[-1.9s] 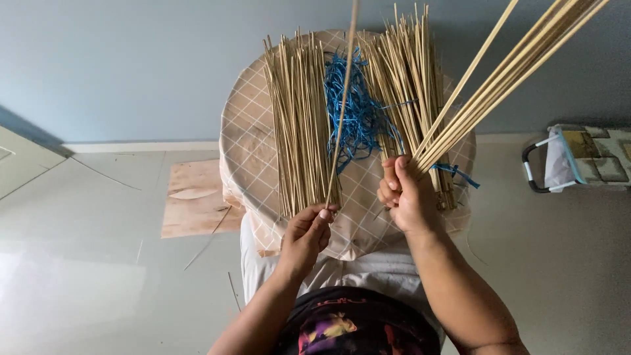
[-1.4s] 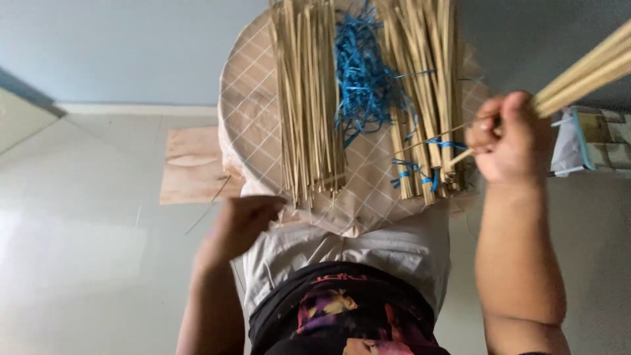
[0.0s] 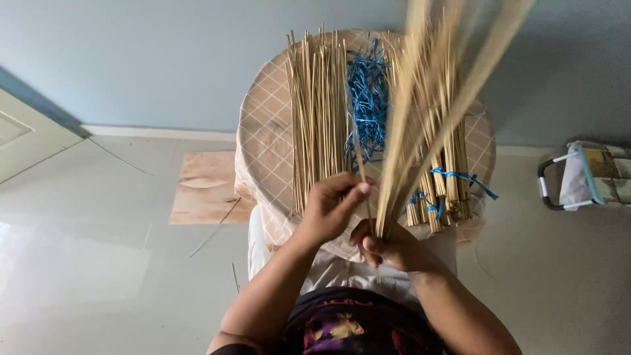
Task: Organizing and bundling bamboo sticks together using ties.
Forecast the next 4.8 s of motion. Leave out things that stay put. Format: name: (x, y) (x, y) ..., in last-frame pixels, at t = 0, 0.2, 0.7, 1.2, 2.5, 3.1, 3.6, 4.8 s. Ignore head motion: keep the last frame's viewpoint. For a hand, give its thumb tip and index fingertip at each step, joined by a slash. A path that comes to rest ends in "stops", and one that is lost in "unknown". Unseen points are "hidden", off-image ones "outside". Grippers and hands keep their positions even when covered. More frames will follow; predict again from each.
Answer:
bundle of bamboo sticks: (424, 113) (476, 105) (412, 105) (410, 103) (410, 98) (428, 103) (418, 94) (453, 123)
single bamboo stick: hidden hidden hidden hidden (292, 142) (274, 105) (296, 81) hidden
left hand: (370, 190)/(373, 190) (371, 191)/(381, 184) (297, 186)/(288, 178) (280, 179)/(280, 184) (296, 182)/(282, 178) (268, 171)/(270, 170) (327, 186)/(330, 181) (289, 201)/(283, 194)
right hand: (364, 243)/(353, 243) (381, 203)/(372, 208) (372, 185)/(368, 198) (376, 181)/(367, 194) (372, 186)/(364, 196) (384, 180)/(371, 192) (364, 195)/(356, 201) (387, 179)/(385, 208)

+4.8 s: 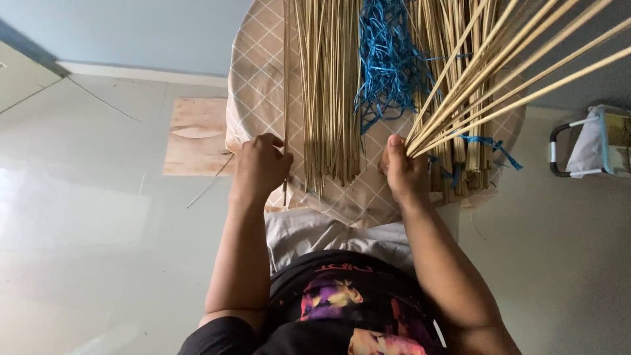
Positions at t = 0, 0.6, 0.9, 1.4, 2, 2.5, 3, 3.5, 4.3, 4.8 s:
bundle of bamboo sticks: (483, 74) (483, 71) (485, 70) (483, 72) (518, 90) (500, 95) (488, 90) (484, 80) (535, 49) (485, 22)
single bamboo stick: (287, 79) (304, 50) (335, 58) (416, 79) hidden hidden hidden hidden hidden hidden
single bamboo stick: hidden (294, 99) (294, 99) (294, 99) (294, 99) (294, 99) (294, 99) (287, 88) hidden hidden
left hand: (288, 160)/(281, 152) (276, 128)/(279, 122) (316, 144)/(318, 138) (376, 174)/(376, 167) (354, 158)/(368, 152) (323, 149)/(336, 145) (275, 151)/(269, 169) (276, 176)/(279, 174) (391, 166)/(395, 154) (431, 166)/(383, 71)
right hand: (398, 139)/(392, 170) (389, 138)/(388, 170) (391, 134)/(388, 160) (386, 147)/(376, 146) (401, 136)/(395, 136) (382, 147)/(382, 170) (406, 143)/(401, 176) (406, 148)/(401, 181) (398, 141)/(383, 136) (404, 146)/(383, 173)

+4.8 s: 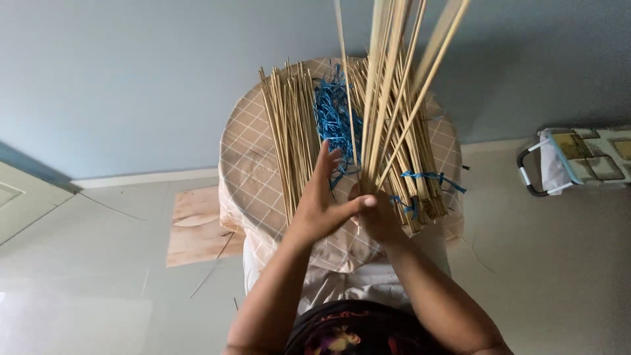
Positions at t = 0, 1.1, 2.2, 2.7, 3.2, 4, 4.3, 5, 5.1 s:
bundle of bamboo sticks: (394, 94) (364, 83) (268, 115) (243, 131) (225, 138) (229, 139) (229, 134) (323, 132) (288, 133)
left hand: (378, 203)/(327, 138) (391, 173)/(368, 178) (332, 166)/(332, 175) (291, 164)/(314, 184) (294, 163)/(309, 186) (294, 171)/(307, 186) (289, 171)/(308, 191) (366, 168)/(358, 193) (355, 166)/(356, 194)
right hand: (360, 191)/(352, 216) (342, 210)/(337, 204) (337, 202)/(334, 188) (344, 208)/(331, 203) (338, 210)/(332, 202) (334, 219)/(334, 202) (336, 221)/(336, 208) (392, 205)/(397, 178) (391, 207)/(394, 178)

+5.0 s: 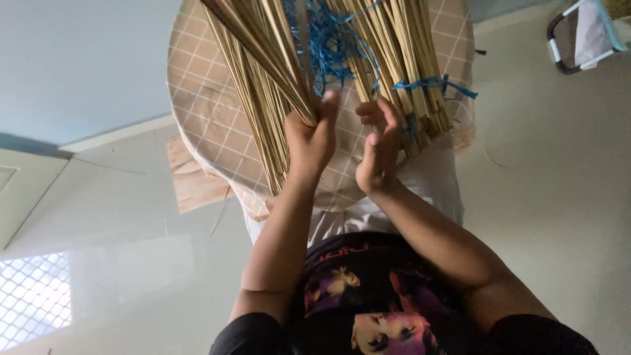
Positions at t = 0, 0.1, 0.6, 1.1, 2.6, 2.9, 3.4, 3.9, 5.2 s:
bundle of bamboo sticks: (266, 54) (218, 66) (158, 108) (135, 156) (228, 247) (235, 225) (244, 220) (231, 233) (258, 225)
blue plastic tie: hidden hidden hidden hidden (328, 23) (381, 17) (289, 133) (338, 175) (349, 214)
left hand: (334, 92)/(330, 128) (319, 93)/(329, 130) (258, 121)/(288, 152) (240, 149)/(272, 175) (285, 179)/(283, 195) (282, 172)/(289, 187) (295, 175)/(284, 113) (310, 176)/(326, 137) (351, 212)/(351, 190)
right hand: (375, 135)/(379, 96) (373, 138)/(375, 98) (314, 166)/(324, 157) (308, 193)/(317, 198) (369, 11)/(375, 28) outside (319, 154)/(311, 146) (353, 193)/(345, 187) (359, 181)/(358, 192)

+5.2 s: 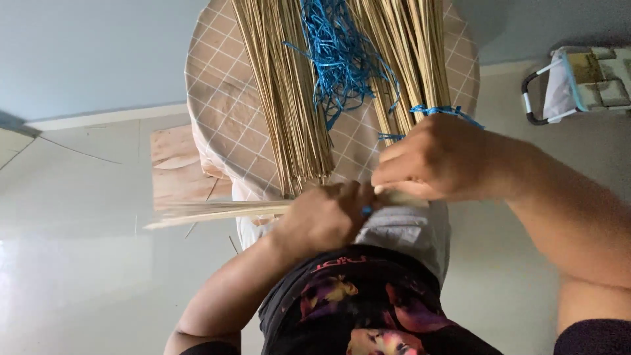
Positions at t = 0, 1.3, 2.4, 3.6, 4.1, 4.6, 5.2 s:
bundle of bamboo sticks: (276, 208) (224, 112) (292, 91) (282, 122) (280, 123) (286, 125) (280, 124)
blue plastic tie: (369, 207) (377, 164) (370, 173) (338, 184) (326, 197) stops
left hand: (370, 206)/(372, 185) (373, 171)/(372, 170) (353, 176)/(356, 171) (331, 184)/(332, 186) (327, 197)/(312, 185) (333, 205)/(322, 199) (330, 201)/(331, 189)
right hand: (384, 177)/(381, 187) (372, 176)/(364, 179) (382, 202)/(350, 174) (339, 196)/(337, 180) (336, 198)/(334, 197) (338, 193)/(332, 194) (332, 189)/(328, 193)

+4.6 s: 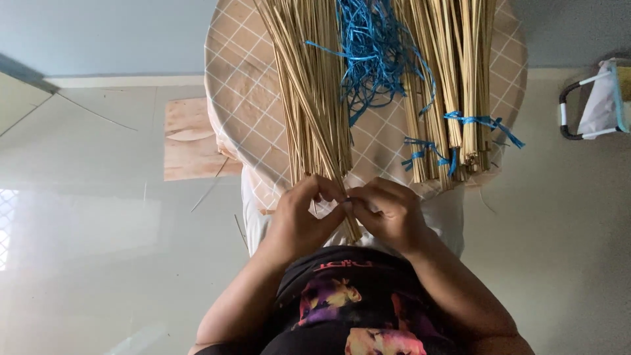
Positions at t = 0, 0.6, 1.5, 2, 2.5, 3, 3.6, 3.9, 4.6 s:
bundle of bamboo sticks: (311, 118) (305, 117) (308, 118) (308, 121) (306, 120) (340, 83) (483, 38) (467, 29) (547, 17)
blue plastic tie: (348, 202) (345, 200) (348, 188) (348, 191) (352, 200) (386, 183) (393, 163) (397, 152) hidden
left hand: (349, 209)/(340, 201) (348, 204)/(351, 191) (319, 190)/(318, 184) (328, 195)/(337, 202) (340, 205)/(347, 205) (301, 175)/(304, 170) (284, 103)/(267, 95) (299, 107)/(277, 93) (302, 114)/(280, 98)
right hand: (355, 196)/(350, 197) (351, 191)/(347, 196) (392, 184)/(377, 182) (385, 183)/(369, 183) (359, 182)/(341, 174) (384, 192)/(373, 152) (392, 115)/(387, 149) (399, 127)/(402, 120) (531, 89)/(543, 72)

